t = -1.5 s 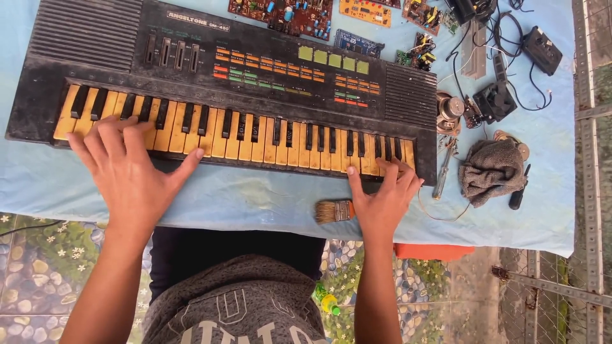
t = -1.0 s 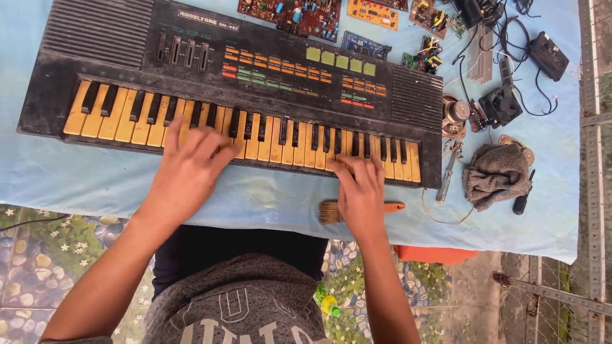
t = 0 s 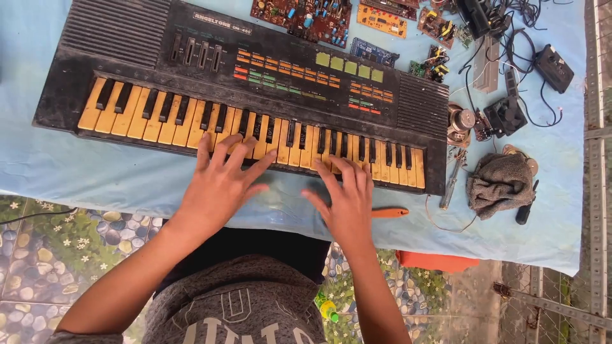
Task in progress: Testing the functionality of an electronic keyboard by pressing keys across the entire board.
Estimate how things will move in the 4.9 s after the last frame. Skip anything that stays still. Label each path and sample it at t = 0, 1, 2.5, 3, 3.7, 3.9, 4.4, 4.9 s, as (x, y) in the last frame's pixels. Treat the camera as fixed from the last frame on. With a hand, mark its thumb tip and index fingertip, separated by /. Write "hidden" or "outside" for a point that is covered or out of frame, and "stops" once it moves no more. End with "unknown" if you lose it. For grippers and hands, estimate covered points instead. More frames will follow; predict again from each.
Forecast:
left hand: (267, 186)/(269, 157) (190, 154)/(177, 125) (249, 141)/(244, 129) (240, 150)/(218, 119) (237, 148)/(220, 131) stops
right hand: (301, 191)/(316, 161) (357, 184)/(365, 169) (304, 156)/(315, 140) (312, 169)/(331, 153) (323, 162)/(327, 168) (324, 162)/(329, 158) (325, 162)/(372, 133) (325, 163)/(386, 142)

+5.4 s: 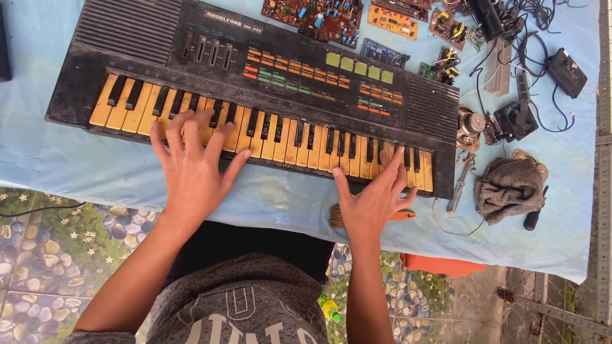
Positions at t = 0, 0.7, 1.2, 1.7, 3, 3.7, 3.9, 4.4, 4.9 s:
left hand: (248, 147)/(230, 130) (234, 143)/(166, 98) (198, 149)/(171, 117) (181, 140)/(146, 107) (225, 163)/(200, 135) (262, 177)/(252, 148) (240, 168)/(236, 144) (204, 152)/(182, 115) (180, 138)/(167, 127)
right hand: (335, 166)/(403, 150) (350, 192)/(389, 167) (354, 194)/(368, 176) (377, 203)/(405, 182) (321, 205)/(346, 174) (300, 197)/(326, 169) (340, 188)/(351, 173) (370, 188)/(387, 171) (382, 198)/(405, 173)

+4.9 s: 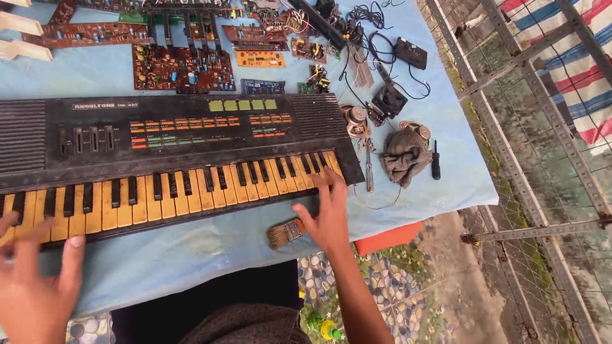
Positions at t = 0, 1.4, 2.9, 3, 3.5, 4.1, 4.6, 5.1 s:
left hand: (83, 232)/(65, 227) (105, 225)/(70, 214) (145, 247)/(131, 222) (137, 244)/(117, 219) (135, 239)/(127, 221) (140, 243)/(130, 218) (150, 249)/(136, 219) (154, 245)/(128, 211)
right hand: (295, 205)/(309, 177) (282, 194)/(289, 187) (276, 224)/(282, 195) (285, 216)/(290, 191) (282, 213)/(281, 197) (284, 214)/(288, 190) (276, 217)/(281, 187) (273, 216)/(277, 186)

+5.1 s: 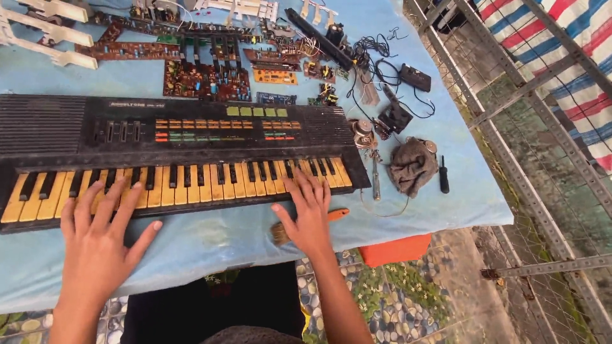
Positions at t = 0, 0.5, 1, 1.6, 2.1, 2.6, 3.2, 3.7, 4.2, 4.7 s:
left hand: (158, 224)/(139, 188) (157, 224)/(134, 183) (156, 227)/(130, 186) (158, 222)/(140, 186) (164, 223)/(138, 187) (152, 221)/(130, 204) (153, 223)/(136, 198) (151, 218)/(140, 201) (154, 224)/(139, 199) (158, 227)/(134, 188)

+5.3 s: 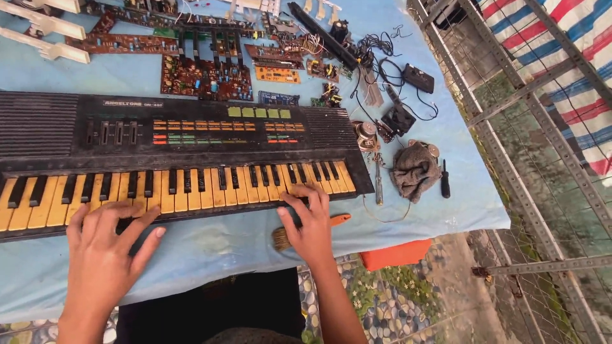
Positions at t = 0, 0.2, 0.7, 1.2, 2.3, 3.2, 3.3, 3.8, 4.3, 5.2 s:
left hand: (160, 232)/(154, 208) (164, 233)/(153, 205) (163, 228)/(135, 195) (163, 231)/(126, 196) (172, 241)/(164, 211) (208, 213)/(212, 212) (207, 218)/(212, 211) (207, 218)/(211, 213) (173, 216)/(181, 207) (77, 247)/(2, 223)
right hand: (281, 209)/(282, 194) (277, 211)/(282, 193) (284, 213)/(298, 184) (286, 212)/(304, 178) (269, 221)/(273, 196) (225, 206)/(223, 205) (223, 207)/(225, 208) (222, 209)/(227, 212) (254, 204)/(252, 200) (318, 206)/(341, 181)

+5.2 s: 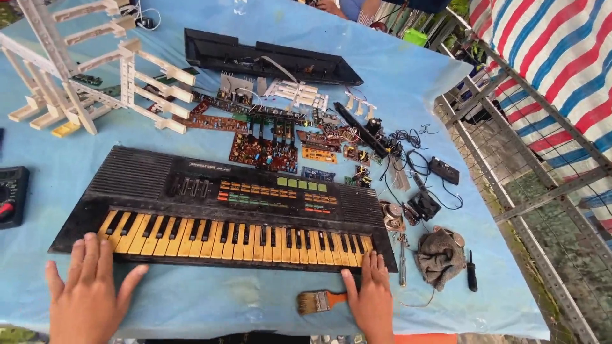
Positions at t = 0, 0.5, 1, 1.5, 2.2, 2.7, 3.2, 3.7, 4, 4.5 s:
left hand: (147, 272)/(106, 242) (219, 281)/(185, 244) (224, 295)/(215, 257) (131, 286)/(102, 258) (148, 276)/(110, 252) (132, 271)/(106, 250) (152, 277)/(138, 253) (234, 281)/(235, 261) (234, 274)/(235, 259) (236, 272)/(235, 253)
right hand: (344, 273)/(367, 253) (284, 271)/(310, 249) (278, 285)/(299, 251) (341, 272)/(367, 254) (190, 287)/(231, 247) (104, 307)/(134, 248) (257, 295)/(276, 255) (322, 272)/(329, 258) (320, 267)/(331, 252) (321, 275)/(327, 256)

